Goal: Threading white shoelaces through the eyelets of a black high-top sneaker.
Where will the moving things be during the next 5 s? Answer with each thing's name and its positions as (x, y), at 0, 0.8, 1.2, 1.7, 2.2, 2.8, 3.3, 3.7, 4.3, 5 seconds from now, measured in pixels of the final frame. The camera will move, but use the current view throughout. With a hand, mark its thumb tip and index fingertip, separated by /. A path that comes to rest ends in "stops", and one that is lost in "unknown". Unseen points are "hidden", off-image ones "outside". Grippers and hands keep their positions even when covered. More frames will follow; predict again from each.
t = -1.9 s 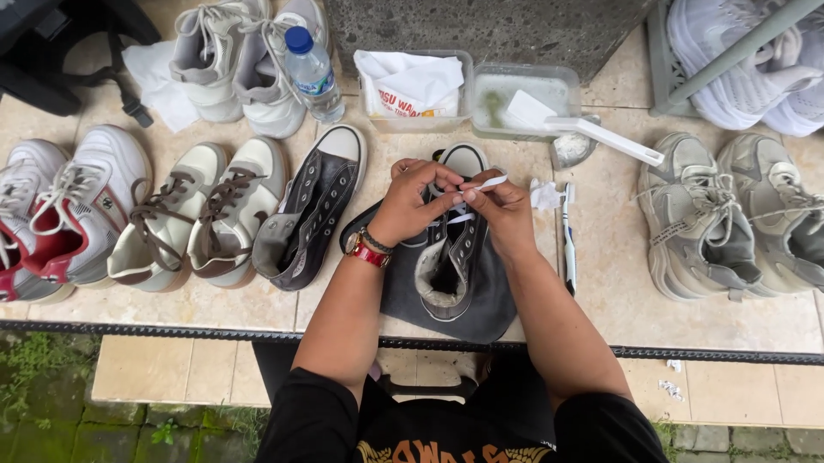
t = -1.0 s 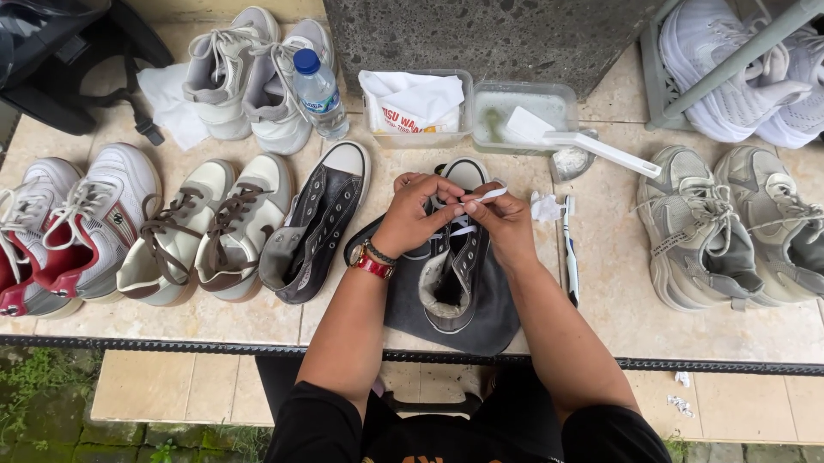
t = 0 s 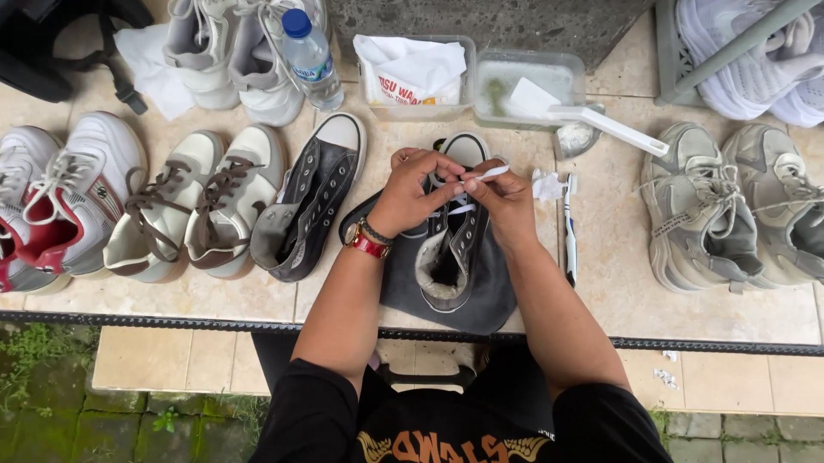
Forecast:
right hand: (466, 182)/(465, 174) (465, 182)/(465, 177) (465, 181)/(465, 176) (466, 181)/(464, 176) (465, 182)/(465, 177) (465, 181)/(465, 176) (463, 181)/(461, 175) (466, 177)/(462, 177) (484, 172)/(488, 178) (479, 174)/(480, 176)

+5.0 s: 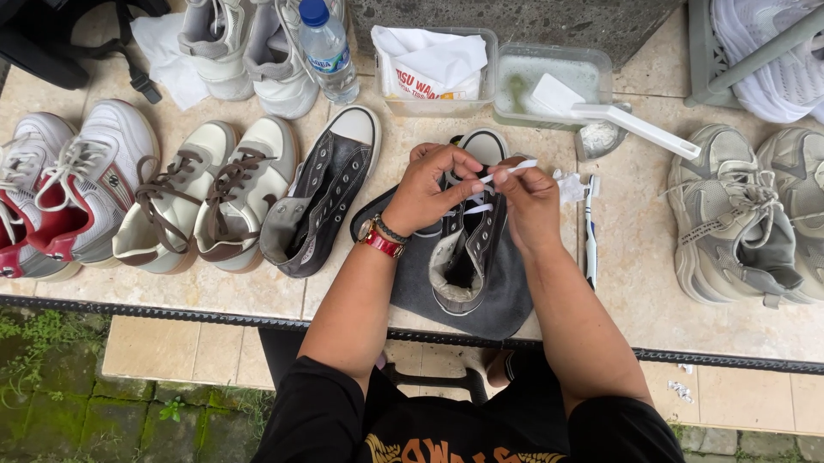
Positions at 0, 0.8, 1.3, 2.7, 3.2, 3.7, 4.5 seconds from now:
white shoelace: (494, 176) (499, 169) (503, 153) (498, 175) (493, 176) (488, 152) (486, 164)
left hand: (484, 184)/(481, 166) (475, 174)/(473, 163) (436, 151)/(446, 145) (432, 147)/(441, 136) (471, 170)/(464, 182) (420, 139)/(424, 162) (462, 167)/(461, 164)
right hand: (498, 171)/(499, 173) (508, 168)/(507, 164) (590, 145)/(580, 143) (519, 175)/(522, 185) (500, 172)/(497, 180) (554, 150)/(549, 162) (534, 158)/(536, 164)

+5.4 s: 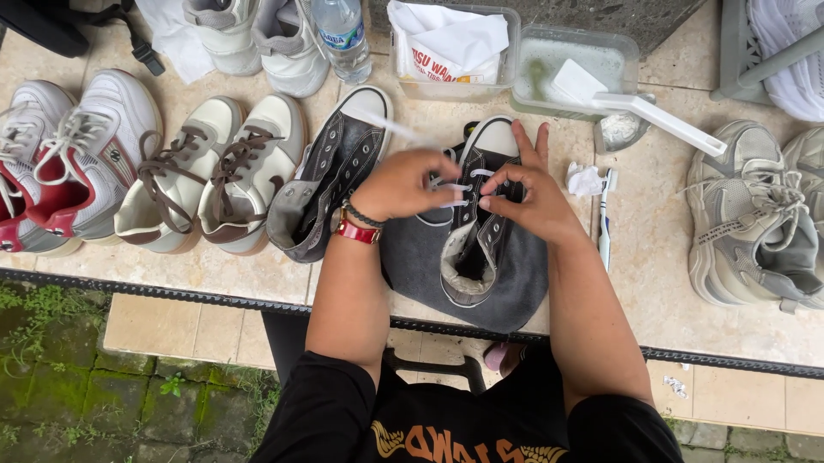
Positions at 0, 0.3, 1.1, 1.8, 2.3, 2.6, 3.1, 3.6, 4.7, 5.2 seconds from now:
white shoelace: (457, 188) (460, 183) (474, 155) (494, 150) (490, 173) (480, 184) (436, 169) stops
left hand: (456, 190)/(458, 171) (452, 174)/(449, 171) (461, 147)/(470, 126) (453, 147)/(474, 125) (483, 162)/(487, 146) (494, 188)/(499, 184) (493, 212)/(493, 204) (497, 220)/(494, 218) (497, 215)/(486, 212) (504, 203)/(498, 191)
right hand: (482, 204)/(484, 188) (485, 200)/(485, 184) (499, 173)/(502, 142) (531, 160)/(524, 176) (499, 207)/(487, 213) (494, 212)/(505, 223) (503, 219)/(502, 198) (507, 215)/(507, 203) stops

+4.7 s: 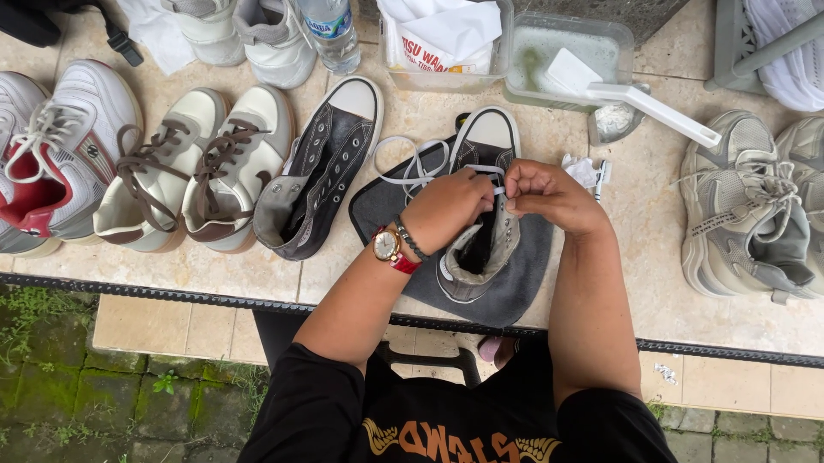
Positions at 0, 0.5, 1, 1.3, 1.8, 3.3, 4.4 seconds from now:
white shoelace: (431, 165) (429, 164) (427, 165) (425, 166) (428, 164) (543, 154) (547, 167)
left hand: (490, 208)/(480, 206) (497, 197)/(491, 185) (493, 199)/(494, 192) (494, 200)/(493, 193) (496, 203)/(495, 193) (514, 196)/(511, 192) (457, 145)/(473, 143)
right hand: (506, 206)/(506, 196) (506, 207)/(506, 197) (506, 207)/(505, 197) (514, 205)/(514, 190) (508, 211)/(508, 194) (582, 143)/(580, 144) (599, 130)/(596, 136)

